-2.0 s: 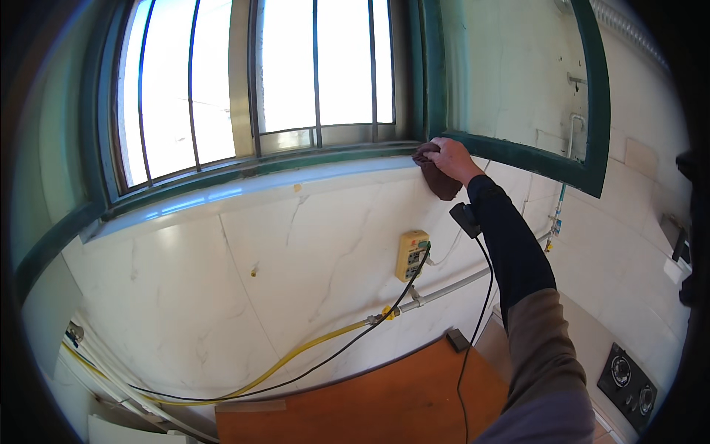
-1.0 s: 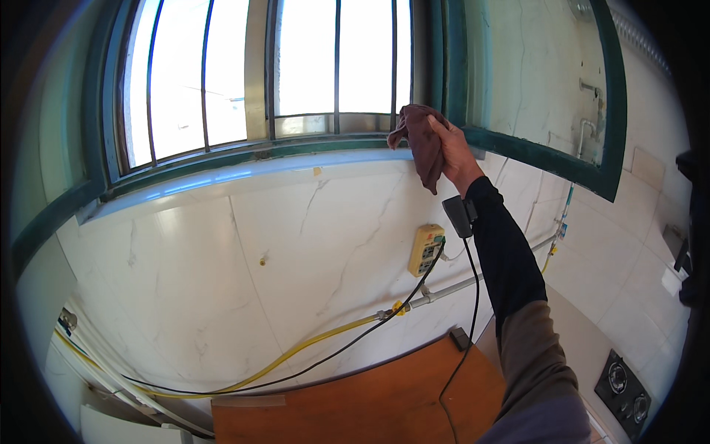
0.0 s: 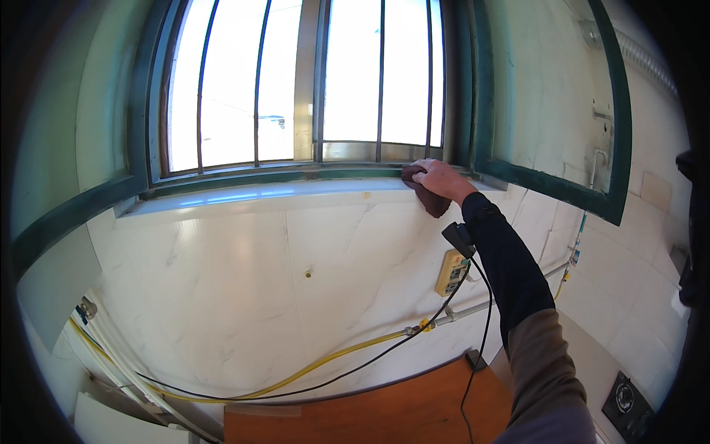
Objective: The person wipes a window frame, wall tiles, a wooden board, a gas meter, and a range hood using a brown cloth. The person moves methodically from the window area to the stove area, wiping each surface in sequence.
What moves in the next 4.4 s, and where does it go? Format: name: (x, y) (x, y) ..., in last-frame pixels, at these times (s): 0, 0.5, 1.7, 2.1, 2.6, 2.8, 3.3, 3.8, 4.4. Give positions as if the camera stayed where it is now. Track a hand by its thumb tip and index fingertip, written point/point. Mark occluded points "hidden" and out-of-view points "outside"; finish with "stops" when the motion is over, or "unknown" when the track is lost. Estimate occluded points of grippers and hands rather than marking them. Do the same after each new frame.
brown cloth: (427, 192) (377, 192) (215, 201) (182, 199) (180, 222) (153, 232) (167, 296) (178, 319) (355, 200)
right hand: (416, 175)/(411, 168) (364, 175)/(359, 168) (196, 183)/(198, 180) (167, 181)/(171, 172) (172, 199)/(174, 185) (170, 246)/(154, 237) (178, 294)/(165, 288) (188, 322)/(176, 317) (371, 204)/(360, 178)

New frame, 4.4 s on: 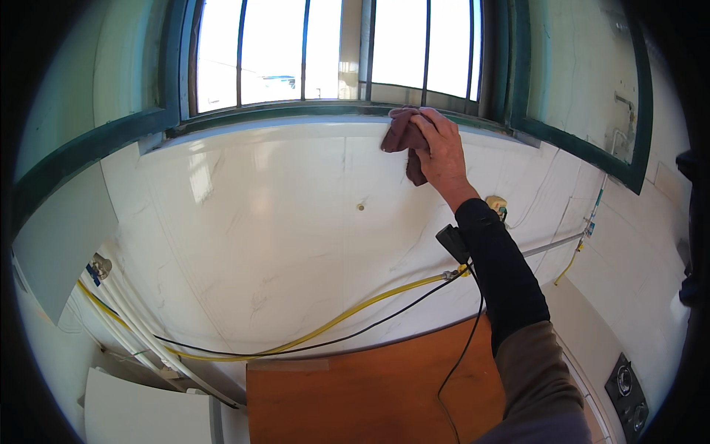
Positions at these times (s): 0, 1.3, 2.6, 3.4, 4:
brown cloth: (406, 138) (491, 140) (275, 312) (242, 236) (225, 310)
right hand: (420, 144)/(413, 116) (493, 152)/(501, 131) (277, 323)/(264, 319) (264, 241)/(244, 234) (232, 317)/(225, 313)

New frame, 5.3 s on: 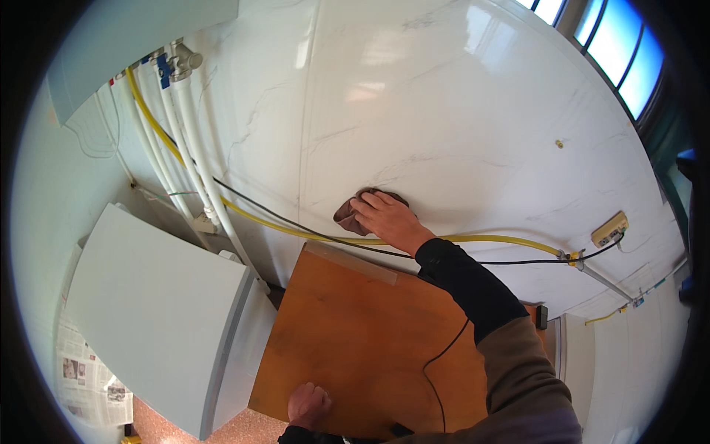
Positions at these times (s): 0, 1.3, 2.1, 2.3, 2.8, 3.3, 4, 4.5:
brown cloth: (361, 211) (552, 184) (575, 220) (602, 192) (628, 197) (628, 187) (515, 213) (439, 238)
left hand: (325, 394)/(319, 397) (315, 387)/(308, 388) (310, 384)/(308, 389) (314, 387)/(310, 390) (310, 386)/(302, 388) (301, 387)/(300, 387) (303, 388)/(299, 391) (306, 390)/(301, 394)
right hand: (370, 220)/(363, 213) (554, 199)/(562, 177) (576, 213)/(596, 211) (604, 185)/(620, 185) (633, 190)/(647, 192) (632, 180)/(644, 179) (514, 224)/(520, 210) (444, 245)/(437, 236)

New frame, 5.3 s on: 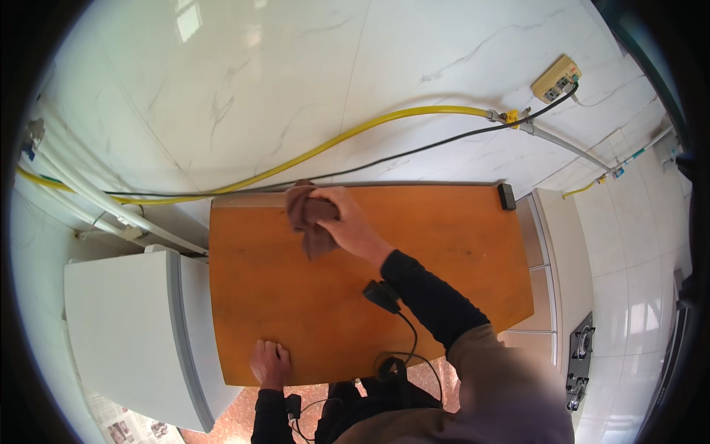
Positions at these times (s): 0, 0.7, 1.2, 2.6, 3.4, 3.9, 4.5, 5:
brown cloth: (311, 218) (436, 318) (408, 317) (417, 320) (416, 322) (416, 321) (405, 248) (243, 234)
left hand: (278, 346)/(275, 350) (279, 340)/(275, 346) (278, 340)/(275, 346) (269, 216)/(267, 208) (262, 202)/(265, 193) (264, 234)/(261, 232) (266, 292)/(260, 297) (264, 295)/(259, 298)
right hand: (320, 220)/(314, 196) (438, 318)/(439, 302) (413, 317)/(409, 300) (420, 324)/(418, 306) (420, 325)/(418, 307) (419, 325)/(417, 307) (401, 242)/(409, 226) (247, 247)/(234, 232)

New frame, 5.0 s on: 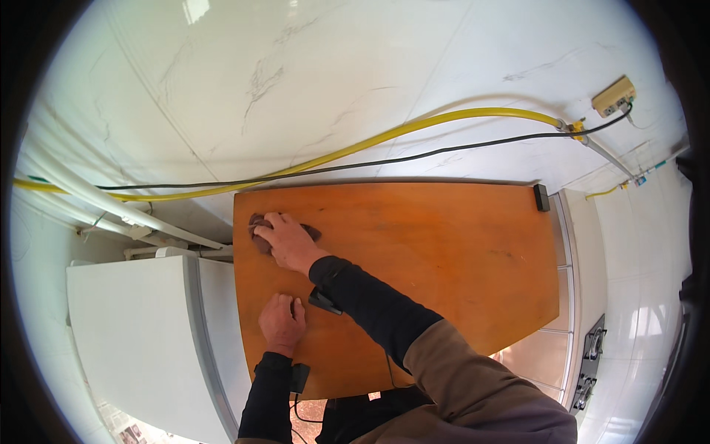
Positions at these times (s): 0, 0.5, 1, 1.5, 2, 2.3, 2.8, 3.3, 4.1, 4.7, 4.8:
brown cloth: (272, 232) (447, 219) (416, 304) (498, 282) (470, 215) (457, 195) (480, 219) (462, 289) (530, 294) (573, 128) (568, 131)
left hand: (297, 300)/(291, 304) (295, 297)/(289, 302) (290, 299)/(284, 305) (364, 334)/(359, 342) (363, 339)/(360, 347) (364, 340)/(360, 349) (357, 337)/(353, 347) (355, 331)/(348, 340) (403, 326)/(399, 332) (419, 328)/(417, 335) (419, 329)/(417, 335)
right hand: (276, 246)/(261, 230) (448, 240)/(450, 221) (435, 318)/(431, 301) (495, 302)/(500, 285) (477, 232)/(477, 216) (459, 212)/(460, 200) (484, 239)/(484, 221) (466, 312)/(466, 298) (534, 289)/(536, 277) (573, 142)/(578, 124) (568, 142)/(571, 123)

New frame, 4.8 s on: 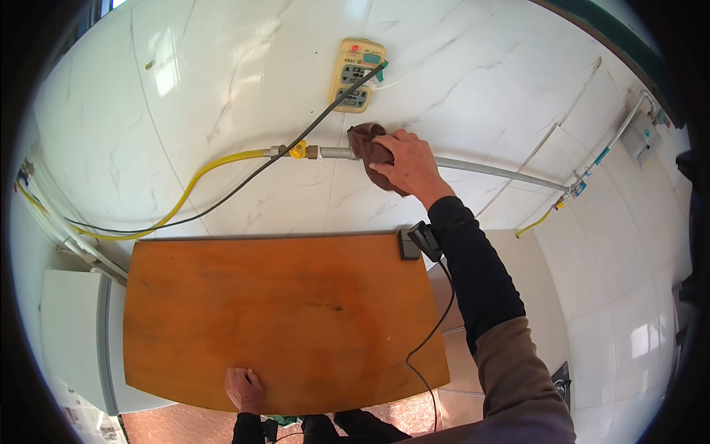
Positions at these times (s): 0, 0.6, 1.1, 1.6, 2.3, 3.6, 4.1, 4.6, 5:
brown cloth: (373, 154) (374, 156) (368, 154) (466, 170) (500, 180) (525, 180) (549, 192) stops
left hand: (250, 371)/(246, 376) (252, 372)/(248, 378) (263, 372)/(261, 377) (287, 375)/(286, 382) (292, 373)/(290, 380) (316, 359)/(306, 367) (319, 358)/(311, 365) (311, 364)/(307, 373) (355, 305)/(350, 305)
right hand: (376, 167)/(377, 144) (377, 162)/(378, 148) (376, 161)/(374, 147) (470, 170)/(466, 154) (501, 178)/(499, 163) (530, 185)/(530, 175) (551, 190)/(552, 182) stops

